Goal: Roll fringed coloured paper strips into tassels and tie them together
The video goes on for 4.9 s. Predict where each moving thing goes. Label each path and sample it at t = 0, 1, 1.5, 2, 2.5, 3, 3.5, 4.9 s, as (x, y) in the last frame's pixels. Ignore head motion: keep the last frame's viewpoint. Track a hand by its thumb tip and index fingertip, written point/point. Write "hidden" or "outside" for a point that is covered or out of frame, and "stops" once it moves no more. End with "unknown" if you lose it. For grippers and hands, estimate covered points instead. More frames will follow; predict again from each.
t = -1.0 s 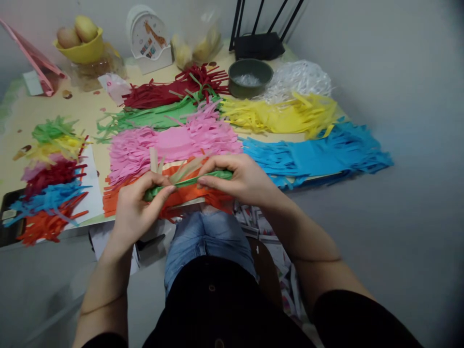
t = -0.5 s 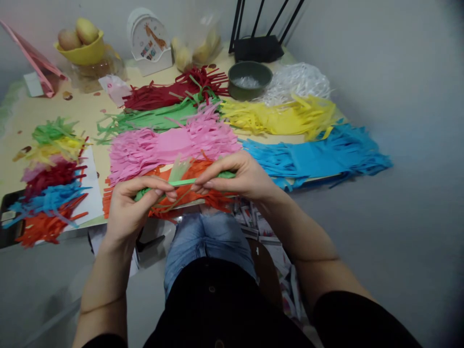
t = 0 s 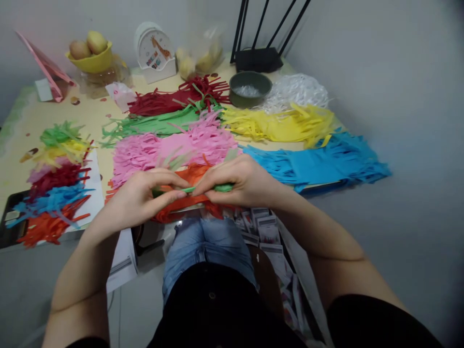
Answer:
green paper tassel: (188, 190) (179, 127) (154, 105) (162, 114) (169, 110) (142, 160) (146, 169) (146, 185)
left hand: (184, 194)/(189, 192) (162, 107)/(166, 102) (134, 75)/(131, 80) (158, 95)/(150, 97) (173, 100)/(175, 99) (151, 136)/(154, 135) (149, 147)/(150, 146) (152, 164)/(149, 166)
right hand: (206, 194)/(193, 200) (162, 104)/(164, 103) (234, 65)/(233, 67) unknown

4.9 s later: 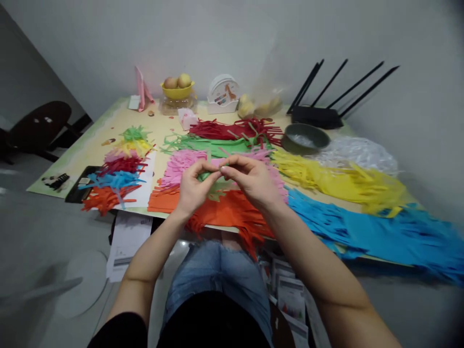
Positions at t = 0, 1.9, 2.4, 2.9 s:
green paper tassel: (217, 186) (202, 113) stops
left hand: (222, 172)/(218, 172) (264, 114)/(258, 117) (437, 95)/(432, 91) (371, 113)/(359, 114)
right hand: (221, 169)/(222, 168) (404, 125)/(402, 125) outside (375, 132)/(382, 130)

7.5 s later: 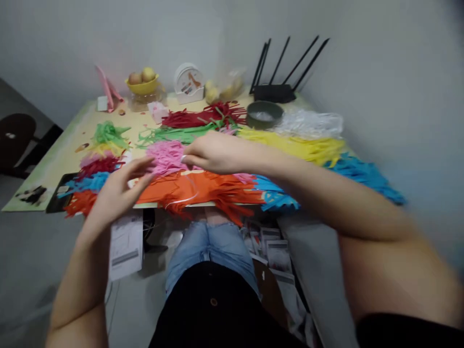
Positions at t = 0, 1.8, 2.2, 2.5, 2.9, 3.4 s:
white ribbon: (191, 186) hidden hidden (226, 141) (221, 138) (183, 143)
right hand: (184, 158)/(194, 168) (257, 107)/(260, 106) (252, 112)/(255, 109) (257, 88)/(254, 93) (205, 112)/(205, 118) (187, 132)/(188, 139)

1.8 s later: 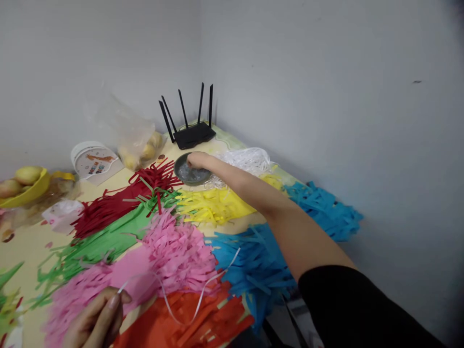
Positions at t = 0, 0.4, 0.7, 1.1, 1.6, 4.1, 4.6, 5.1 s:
white ribbon: hidden hidden (155, 313) outside outside outside outside outside
right hand: (188, 170)/(190, 166) (185, 175)/(188, 170) (173, 169)/(174, 169) outside/(90, 323) outside outside outside outside

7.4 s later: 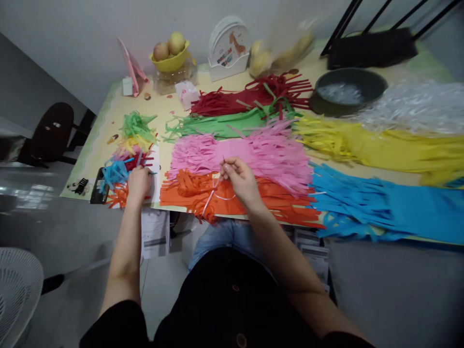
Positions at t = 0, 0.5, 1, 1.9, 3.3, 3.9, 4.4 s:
blue paper tassel: (120, 172) (166, 167) (201, 176) (200, 171) (222, 188) stops
dark red paper tassel: (138, 160) (138, 160) (138, 160) (138, 160) (144, 157) (203, 164) (205, 165)
thin metal needle: (224, 161) (209, 165) (208, 166) hidden (227, 153) (206, 162) hidden
left hand: (148, 172)/(151, 172) (169, 158)/(163, 159) (205, 168)/(201, 161) (205, 171)/(207, 166) (139, 147)/(136, 148) (201, 161)/(198, 155) (204, 164)/(204, 159)
right hand: (223, 164)/(223, 164) (211, 170)/(209, 169) (209, 170)/(208, 174) (210, 172)/(207, 161) (227, 158)/(227, 158) (207, 166)/(206, 169) (208, 164)/(210, 161)

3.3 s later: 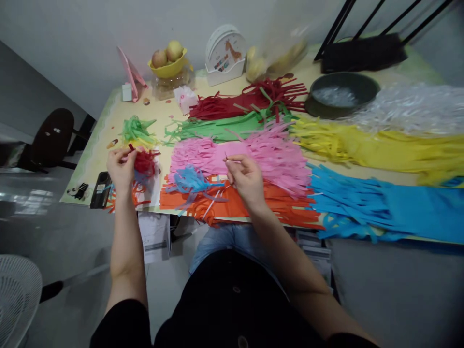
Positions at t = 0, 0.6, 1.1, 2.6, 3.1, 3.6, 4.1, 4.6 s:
dark red paper tassel: (144, 161) (203, 167) (206, 169) (213, 178) stops
pink paper tassel: (130, 157) (130, 157) (130, 157) (130, 157) (102, 119) (208, 159) (212, 160) (208, 162)
thin metal needle: (226, 157) (205, 166) hidden (240, 148) (229, 151) (227, 148) (224, 144) (215, 157)
left hand: (139, 152)/(136, 153) (201, 164)/(197, 159) (203, 168)/(203, 163) (154, 148)/(154, 149) (100, 116)/(104, 120) (218, 161)/(208, 162) (213, 159)/(206, 156) (211, 157)/(207, 153)
right hand: (226, 162)/(226, 162) (207, 170)/(205, 172) (208, 167)/(209, 165) (238, 153)/(240, 157) (229, 157)/(231, 159) (213, 156)/(211, 154) (225, 152)/(223, 154) (217, 160)/(218, 165)

